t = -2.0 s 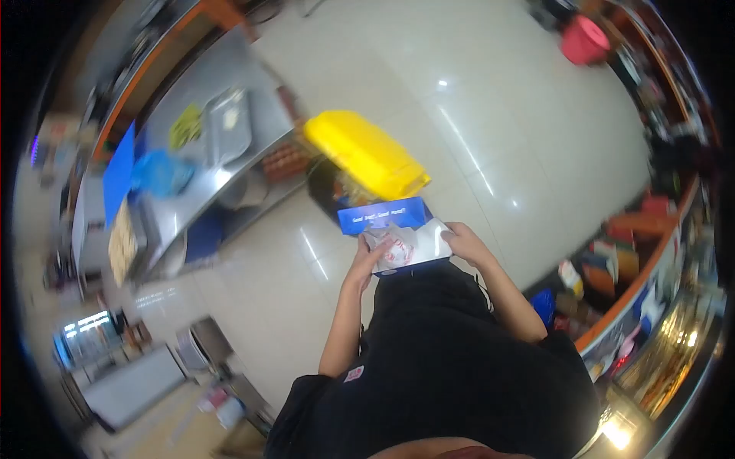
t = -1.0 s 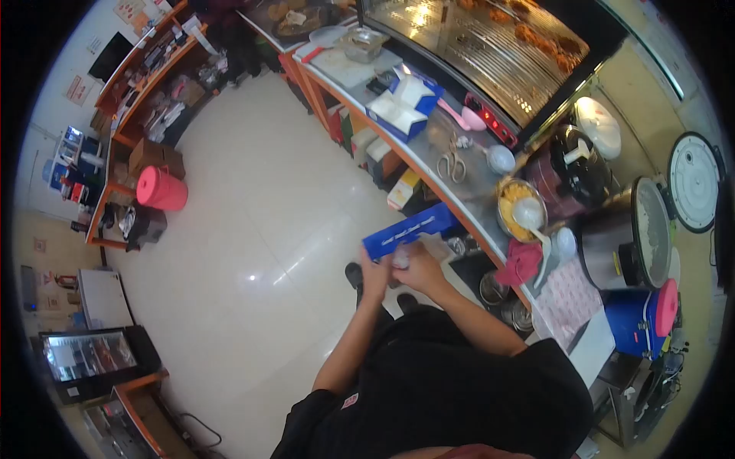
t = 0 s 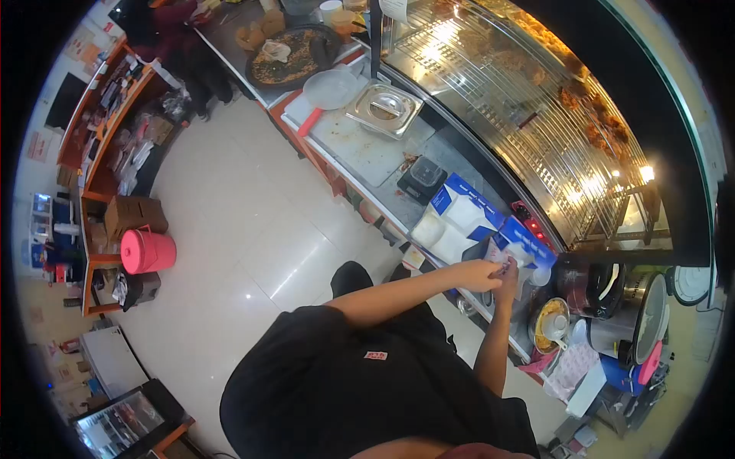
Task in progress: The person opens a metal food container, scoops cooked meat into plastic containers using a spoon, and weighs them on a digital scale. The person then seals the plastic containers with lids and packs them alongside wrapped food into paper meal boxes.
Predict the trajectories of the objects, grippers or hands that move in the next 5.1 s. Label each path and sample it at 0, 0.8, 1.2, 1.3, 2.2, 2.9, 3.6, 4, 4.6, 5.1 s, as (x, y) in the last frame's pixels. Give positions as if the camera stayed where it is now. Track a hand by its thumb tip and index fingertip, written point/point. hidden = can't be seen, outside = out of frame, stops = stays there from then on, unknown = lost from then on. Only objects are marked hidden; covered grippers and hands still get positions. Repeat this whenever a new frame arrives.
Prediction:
blue and white paper meal box with wrapped food: (519, 252) (505, 245) stops
square steel pan lid: (386, 109) (386, 109) (386, 108) (386, 109) (384, 102) (344, 149) (308, 89) (332, 91) (341, 89) (341, 89)
left hand: (498, 290)/(500, 273) (348, 111)/(346, 114) (351, 106)/(347, 106) (351, 110)/(348, 107) (338, 96)/(343, 95) (309, 151)/(317, 149) (269, 125)/(276, 122) (265, 124)/(271, 122) (260, 104)/(266, 103) (225, 115)/(229, 114)
right hand: (493, 267)/(510, 257) (399, 134)/(405, 138) (392, 127)/(403, 131) (391, 129)/(402, 132) (392, 125)/(398, 126) (357, 162)/(361, 157) (315, 78)/(311, 72) (333, 93)/(327, 87) (361, 18)/(365, 16) (393, 42)/(399, 44)

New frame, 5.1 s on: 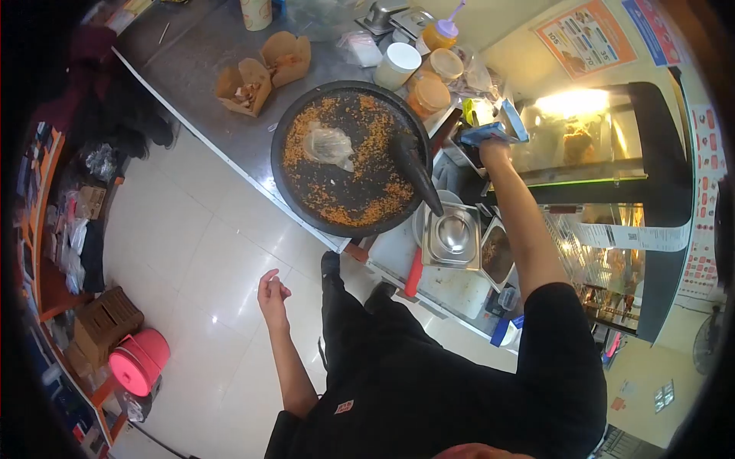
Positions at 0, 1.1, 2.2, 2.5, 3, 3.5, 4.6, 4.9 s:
square steel pan of cooked meat: (497, 254) (497, 254) (501, 254) (502, 259) (500, 261) (503, 265) (508, 270) (507, 271)
black serving spoon: hidden (495, 164) (504, 261) (503, 273) (499, 277) (502, 279) (504, 268) (513, 267)
left hand: (275, 278)/(278, 271) (299, 266)/(303, 261) (491, 272)/(487, 270) (489, 274)/(487, 272) (489, 279)/(485, 279) (486, 283)/(484, 286) stops
right hand: (487, 146)/(488, 145) (512, 174)/(512, 172) (511, 276)/(506, 270) (515, 283)/(510, 275) (515, 284)/(508, 279) (513, 289)/(508, 279) (513, 285)/(508, 273) (523, 285)/(517, 274)

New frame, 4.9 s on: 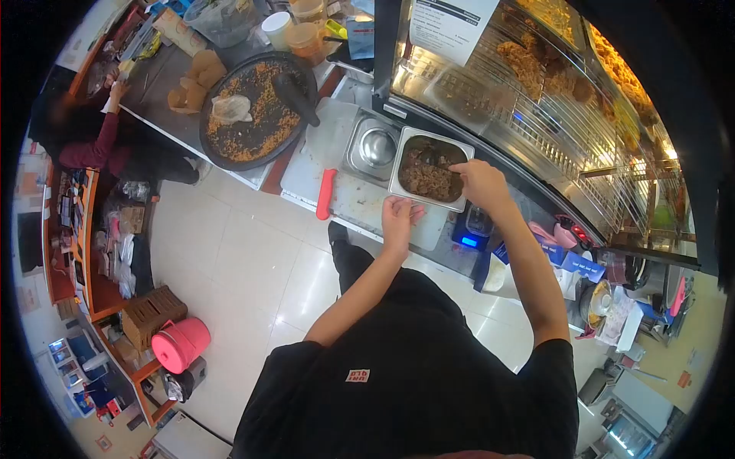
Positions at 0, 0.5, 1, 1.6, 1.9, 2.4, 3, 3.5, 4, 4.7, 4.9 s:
black serving spoon: (438, 162) (428, 180) (432, 172) (430, 181) (447, 183) (445, 191) (435, 191) (435, 191) (441, 193) stops
left hand: (407, 198)/(406, 199) (409, 198)/(409, 198) (409, 199)/(408, 200) (407, 197)/(408, 198) (405, 196)/(404, 198) (400, 195)/(400, 196) (378, 195)/(378, 195) (458, 277)/(470, 259) (471, 265)/(484, 238) (393, 258)/(398, 256) (401, 254)/(406, 254)
right hand: (465, 186)/(452, 172) (451, 188)/(438, 183) (459, 192)/(447, 178) (450, 190)/(437, 183) (464, 194)/(453, 184) (456, 211)/(449, 196) (443, 218)/(440, 201) (441, 211)/(438, 197) (447, 213)/(445, 197) stops

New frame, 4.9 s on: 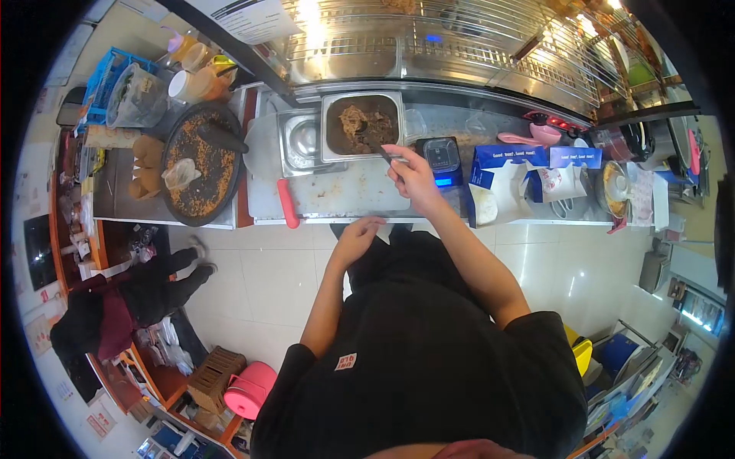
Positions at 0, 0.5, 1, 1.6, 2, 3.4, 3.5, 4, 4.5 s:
black serving spoon: (378, 148) (448, 161) (468, 177) (474, 177) (471, 177) (367, 123) (357, 135) (358, 140) (356, 144)
left hand: (376, 226)/(382, 223) (379, 225)/(386, 224) (382, 224)/(388, 223) (382, 224)/(388, 225) (378, 224)/(384, 225) (335, 158)/(342, 164) stops
right hand: (393, 164)/(384, 149) (464, 192)/(458, 171) (473, 206)/(472, 187) (483, 208)/(480, 187) (479, 208)/(477, 187) (391, 140)/(378, 125) (387, 146)/(372, 135) (382, 144)/(370, 139) (377, 147)/(366, 143)

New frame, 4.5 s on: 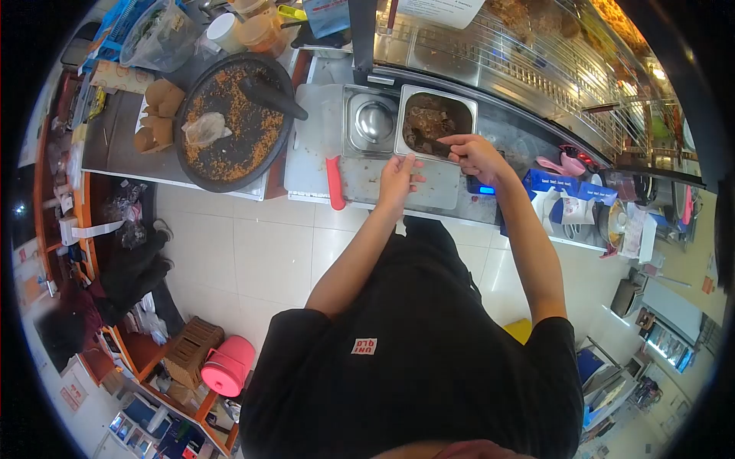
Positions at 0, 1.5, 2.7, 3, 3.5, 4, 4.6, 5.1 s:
black serving spoon: (433, 141) (447, 143) (533, 193) (526, 198) (510, 190) (514, 192) (501, 189) (466, 145)
left hand: (412, 154)/(415, 161) (415, 154)/(415, 160) (410, 178)/(410, 173) (408, 179)/(408, 174) (404, 179)/(404, 175) (402, 177)/(402, 172) (398, 176)/(399, 172) (461, 190)/(462, 188)
right hand: (455, 150)/(440, 142) (463, 166)/(456, 149) (538, 224)/(538, 202) (528, 226)/(529, 207) (513, 220)/(515, 201) (521, 222)/(520, 202) (513, 214)/(507, 198) (494, 176)/(487, 159)

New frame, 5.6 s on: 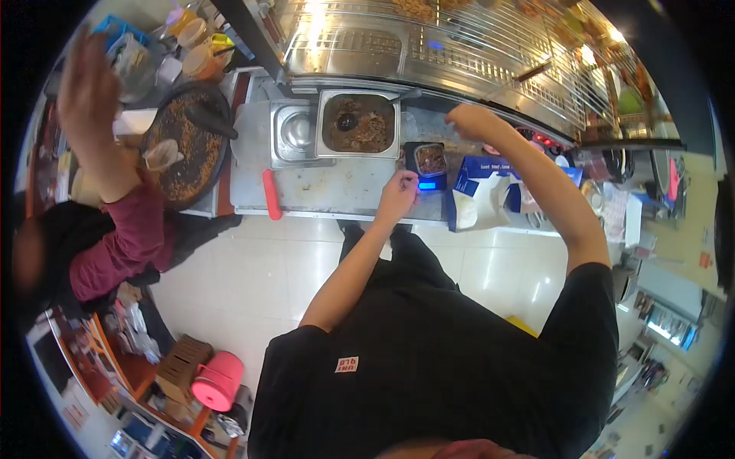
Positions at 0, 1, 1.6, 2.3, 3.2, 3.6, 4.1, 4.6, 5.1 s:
small clear plastic lid: hidden hidden (406, 114) (444, 177) (429, 189) (432, 198) (439, 202) (443, 193) (429, 166)
small clear plastic lid: hidden hidden hidden (441, 178) (426, 189) (428, 199) (431, 202) (423, 204) (374, 181)
left hand: (416, 180)/(416, 179) (412, 174)/(407, 173) (408, 178)/(406, 175) (424, 172)/(444, 153) (442, 194)/(417, 167) (448, 202)/(421, 173) (447, 213)/(431, 184) (434, 211)/(413, 195) (384, 183)/(365, 172)
right hand: (457, 129)/(451, 124) (411, 125)/(404, 117) (417, 125)/(410, 119) (452, 171)/(450, 157) (442, 189)/(436, 189) (448, 188)/(445, 189) (451, 199)/(449, 198) (452, 182)/(452, 180) (440, 147)/(436, 143)

